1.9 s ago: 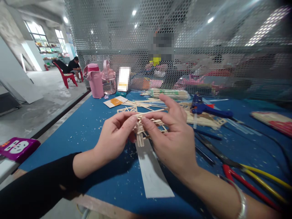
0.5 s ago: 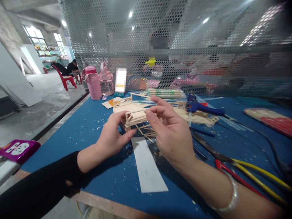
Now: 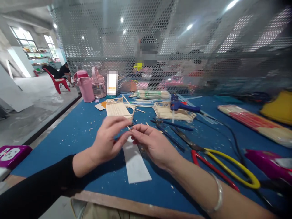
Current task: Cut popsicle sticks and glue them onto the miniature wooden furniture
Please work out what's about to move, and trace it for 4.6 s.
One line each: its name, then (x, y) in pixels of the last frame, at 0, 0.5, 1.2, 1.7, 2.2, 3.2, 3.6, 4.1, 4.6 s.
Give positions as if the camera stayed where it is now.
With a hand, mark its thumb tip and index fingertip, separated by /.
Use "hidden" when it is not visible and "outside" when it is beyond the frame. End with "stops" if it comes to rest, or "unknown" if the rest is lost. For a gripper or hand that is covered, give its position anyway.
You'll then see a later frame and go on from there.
scissors with red and yellow handles: (201, 152) (201, 152) (201, 152) (198, 147) (193, 139) (147, 126) (146, 127) (131, 139) (130, 142)
short wooden stick: (130, 129) (133, 130) (132, 137) (133, 133) (141, 124) (138, 133) (137, 130) (132, 123) (132, 123)
left hand: (125, 129)/(128, 119) (136, 131)/(136, 131) (136, 133)/(131, 133) (136, 131)/(134, 131) (141, 125)/(141, 125) (142, 135)/(139, 148) (138, 131)/(136, 144) (131, 123)/(133, 135) (131, 123)/(131, 136)
right hand: (129, 129)/(130, 132) (134, 127)/(134, 133) (161, 134)/(167, 137) unknown

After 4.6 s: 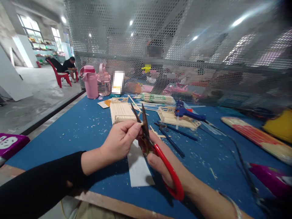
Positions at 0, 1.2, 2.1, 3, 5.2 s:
scissors with red and yellow handles: (150, 144) (156, 142) (174, 134) (189, 126) (203, 172)
short wooden stick: (141, 124) (142, 126) (147, 135) hidden hidden
left hand: (141, 123)/(139, 137) (144, 126)/(139, 139) (148, 135)/(154, 136) (150, 149)/(150, 150) (133, 150)/(130, 152)
right hand: (142, 153)/(134, 133) (143, 143)/(141, 134) (150, 135)/(153, 124) (166, 124)/(170, 118) (179, 153)/(186, 157)

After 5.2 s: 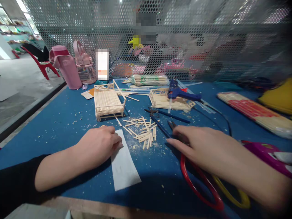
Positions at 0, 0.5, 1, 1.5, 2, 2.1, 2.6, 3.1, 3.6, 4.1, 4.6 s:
scissors with red and yellow handles: (192, 157) (193, 168) stops
blue-handled cutting pliers: (162, 119) (177, 91) (175, 92) (159, 112) (151, 116) (150, 117) (150, 117) (150, 118) (150, 116) (141, 104) (169, 85)
left hand: (119, 143)/(118, 144) (133, 142)/(134, 145) (137, 129)/(135, 134) (138, 127)/(137, 131) (140, 132)/(140, 139) (138, 136)/(140, 140) (138, 137)/(137, 139) (144, 137)/(139, 137) (144, 134)/(143, 136) (135, 135)/(134, 134) (153, 110)/(149, 103)
right hand: (169, 139)/(176, 142) (191, 101)/(193, 111) (191, 104)/(192, 116) (164, 118)/(168, 121) (157, 124)/(163, 126) (156, 125)/(162, 126) (157, 125)/(161, 127) (156, 128)/(160, 129) (156, 127)/(162, 131) (159, 111)/(156, 121) (188, 98)/(188, 119)

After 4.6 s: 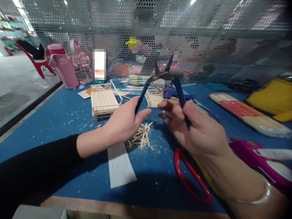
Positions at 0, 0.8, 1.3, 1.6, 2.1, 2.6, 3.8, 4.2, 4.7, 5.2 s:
blue-handled cutting pliers: (163, 85) (206, 103) (198, 103) (196, 104) (159, 114) (135, 126) (131, 129) (142, 121) (131, 142) (134, 130)
short wooden stick: hidden hidden hidden hidden (119, 118) (116, 121) (119, 124) (113, 123) (108, 121) (115, 128)
left hand: (148, 110)/(145, 103) (133, 124)/(139, 121) (145, 128)/(140, 129) (149, 126)/(147, 129) (120, 123)/(123, 119) (118, 126)/(120, 130) (121, 126)/(114, 144) (122, 138)/(110, 147) (108, 132)/(103, 131) (115, 129)/(119, 138)
right hand: (181, 98)/(181, 118) (177, 120)/(174, 96) (171, 121)/(176, 99) (170, 120)/(175, 98) (154, 125)/(148, 105) (143, 136)/(129, 119) (138, 137)/(129, 121) (140, 130)/(131, 121) (145, 145)/(125, 130) (141, 137)/(129, 117)

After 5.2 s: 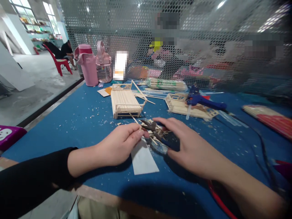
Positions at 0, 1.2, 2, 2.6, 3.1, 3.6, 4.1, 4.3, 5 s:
blue-handled cutting pliers: (158, 134) (155, 142) (154, 137) (162, 135) (155, 140) (178, 123) (192, 115) (189, 117) (189, 116)
short wooden stick: (141, 128) (143, 132) hidden hidden (131, 117) (142, 130) hidden hidden hidden
left hand: (142, 129)/(144, 139) (149, 135)/(135, 155) (149, 131)/(132, 152) (141, 119)/(135, 137) (131, 109)/(130, 123) (146, 133)/(143, 141) (142, 137)/(139, 144) (128, 128)/(128, 132) (148, 131)/(144, 134)
right hand: (165, 142)/(153, 119) (160, 151)/(143, 136) (163, 146)/(154, 125) (170, 144)/(152, 128) (171, 147)/(152, 124) (165, 132)/(164, 124) (172, 126)/(175, 117) (171, 126)/(175, 115) (171, 125)/(177, 115)

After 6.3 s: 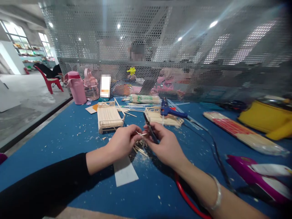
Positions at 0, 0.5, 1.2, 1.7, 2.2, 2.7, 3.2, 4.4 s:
blue-handled cutting pliers: (151, 129) (153, 125) (139, 140) (135, 143) (134, 145) (138, 142) (133, 147) (137, 143)
short wooden stick: (142, 134) (117, 126) (125, 132) (126, 135) (125, 137) (129, 141) (110, 126) (126, 135)
left hand: (141, 136)/(143, 135) (118, 129)/(121, 127) (124, 137)/(124, 139) (130, 146)/(128, 149) (127, 140)/(114, 155) (127, 142)/(115, 154) (113, 129)/(114, 138) (124, 140)/(122, 153)
right hand: (144, 136)/(143, 129) (147, 133)/(147, 129) (142, 149)/(132, 129) (142, 153)/(128, 138) (140, 152)/(129, 136) (142, 152)/(128, 143) (146, 154)/(130, 134) (142, 152)/(127, 140)

